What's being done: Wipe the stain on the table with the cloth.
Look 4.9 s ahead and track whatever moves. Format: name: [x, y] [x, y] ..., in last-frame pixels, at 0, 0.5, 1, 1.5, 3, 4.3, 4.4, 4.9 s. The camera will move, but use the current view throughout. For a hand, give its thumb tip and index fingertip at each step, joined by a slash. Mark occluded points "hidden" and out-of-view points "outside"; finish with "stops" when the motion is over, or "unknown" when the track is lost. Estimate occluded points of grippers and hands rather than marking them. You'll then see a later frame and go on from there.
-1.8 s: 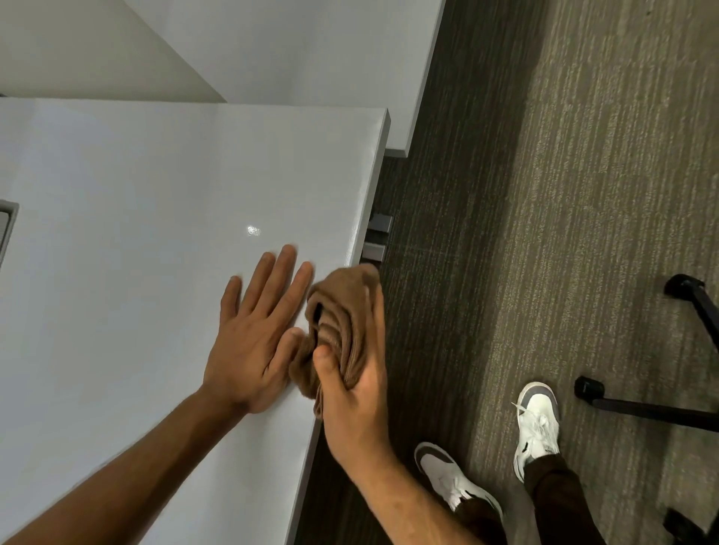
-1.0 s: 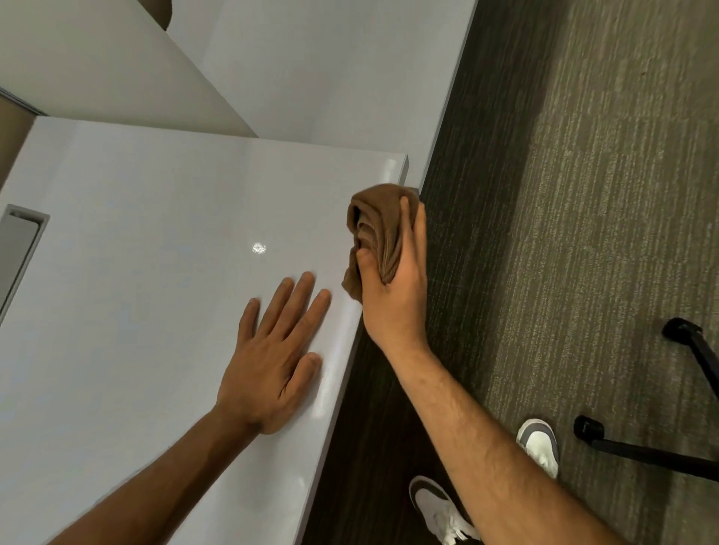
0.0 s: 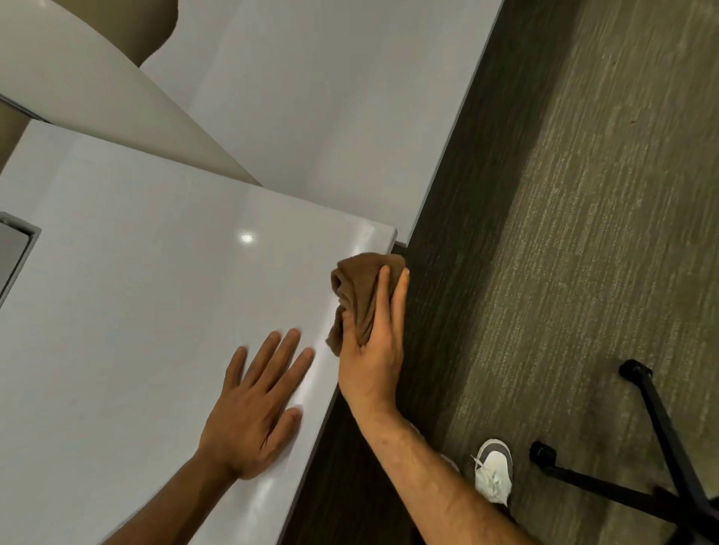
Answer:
brown cloth: [365, 294] [370, 281] [410, 235] [399, 151] [352, 170] [315, 170] [283, 190] [353, 215]
left hand: [299, 397]/[305, 345] [297, 396]/[305, 344] [280, 235]/[245, 215] [301, 212]/[249, 199] [296, 211]/[244, 199] [290, 211]/[247, 199] [281, 211]/[248, 199] [283, 220]/[245, 198]
right hand: [343, 310]/[384, 271] [353, 307]/[387, 260] [407, 234]/[418, 212] [395, 135]/[384, 130] [359, 167]/[342, 159] [306, 162]/[292, 176] [269, 171]/[263, 180] [353, 218]/[345, 188]

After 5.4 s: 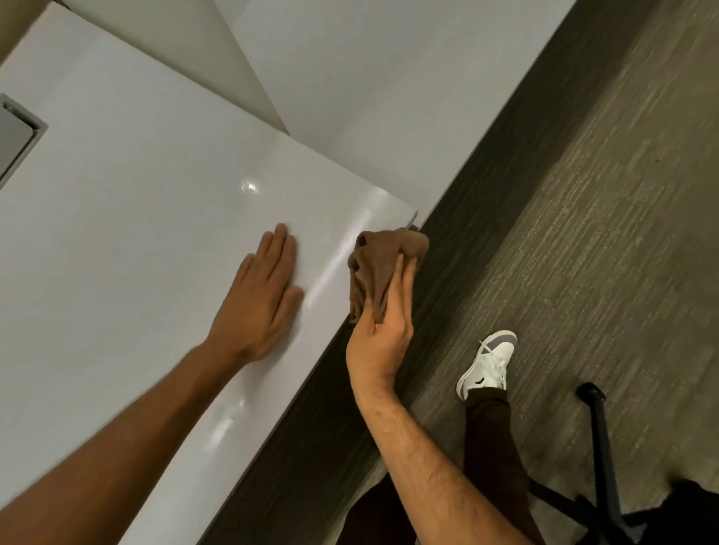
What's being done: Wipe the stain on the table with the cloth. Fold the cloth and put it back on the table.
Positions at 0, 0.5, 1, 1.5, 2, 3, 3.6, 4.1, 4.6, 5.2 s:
brown cloth: [382, 267] [347, 287] [336, 224] [287, 189] [140, 336] [268, 408] [180, 534] outside outside hidden
left hand: [299, 285]/[287, 237] [272, 329]/[265, 277] [268, 323]/[243, 264] [174, 395]/[134, 357] [139, 405]/[96, 375] [182, 401]/[131, 363] [152, 466]/[166, 414] outside outside unknown
right hand: [365, 294]/[400, 258] [315, 304]/[343, 258] [293, 239]/[294, 189] [243, 219]/[263, 160] [127, 385]/[107, 336] [242, 442]/[261, 386] [190, 505]/[139, 462] outside unknown

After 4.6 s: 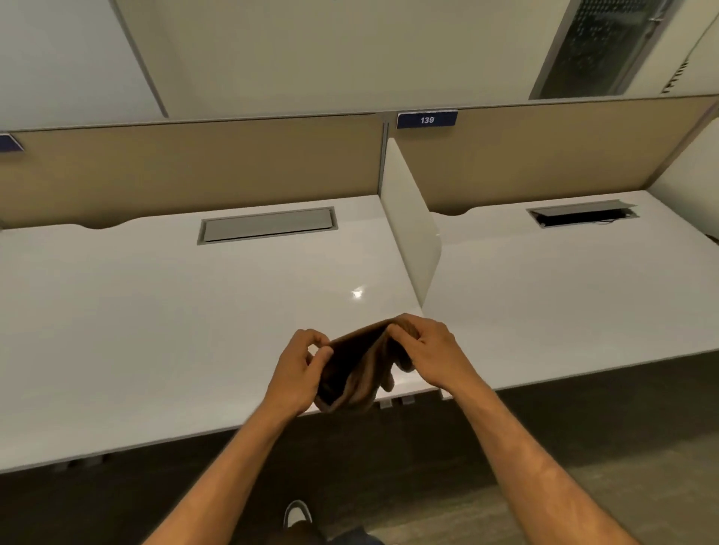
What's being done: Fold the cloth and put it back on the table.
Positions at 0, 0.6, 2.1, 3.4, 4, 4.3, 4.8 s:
brown cloth: [359, 363] [319, 306] [263, 235] [314, 222] [305, 203] [306, 207] [305, 214]
left hand: [328, 344]/[332, 345] [296, 264]/[301, 268] [224, 192]/[234, 183] [274, 213]/[261, 195] [262, 192]/[252, 166] [257, 186]/[249, 169] [253, 185]/[247, 168]
right hand: [391, 322]/[380, 329] [376, 262]/[363, 264] [288, 239]/[283, 247] [333, 193]/[337, 170] [337, 170]/[333, 159] [339, 169]/[336, 163] [344, 176]/[344, 174]

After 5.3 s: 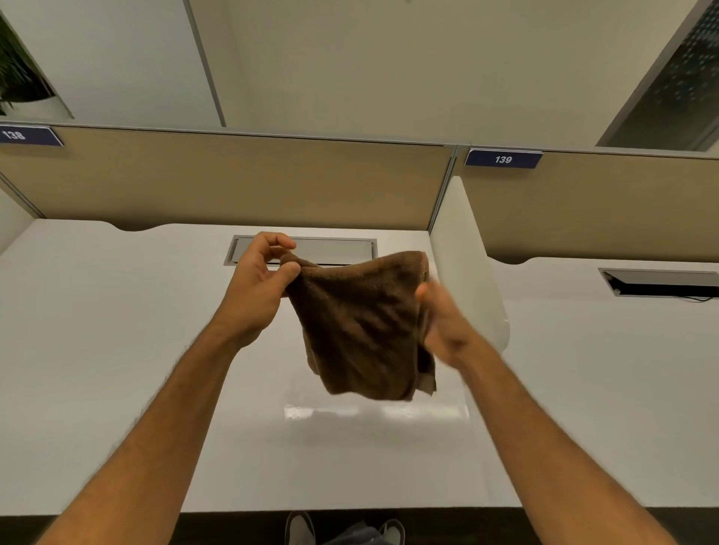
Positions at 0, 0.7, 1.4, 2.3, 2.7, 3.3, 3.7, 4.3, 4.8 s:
brown cloth: [363, 324] [353, 316] [362, 331] [350, 336] [369, 338] [361, 337] [344, 333] [364, 327] [375, 333]
left hand: [295, 262]/[296, 245] [317, 312]/[326, 302] [323, 315]/[313, 298] [300, 313]/[299, 291] [311, 299]/[313, 302] [314, 301]/[333, 305] [329, 319]/[324, 305] [335, 320]/[329, 310] [349, 308]/[343, 302]
right hand: [393, 299]/[387, 291] [365, 283]/[352, 274] [400, 301]/[418, 279] [396, 328]/[395, 324] [412, 292]/[410, 305] [368, 291]/[373, 259] [387, 291]/[393, 268] [389, 318]/[384, 301] [396, 310]/[409, 294]

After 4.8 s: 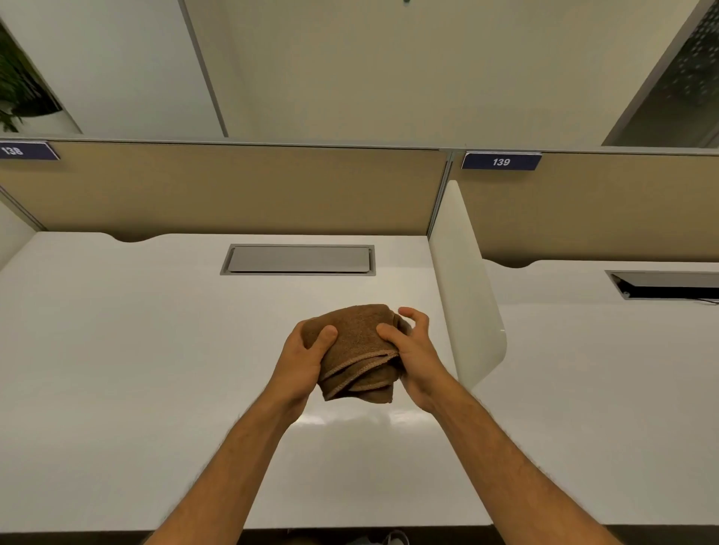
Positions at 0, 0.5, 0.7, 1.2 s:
brown cloth: [357, 351] [367, 330] [376, 333] [404, 324]
left hand: [330, 325]/[326, 318] [343, 336]/[339, 310] [354, 336]/[352, 313] [385, 324]/[382, 309]
right hand: [378, 326]/[393, 309] [390, 331]/[404, 304] [399, 336]/[410, 315] [424, 326]/[428, 311]

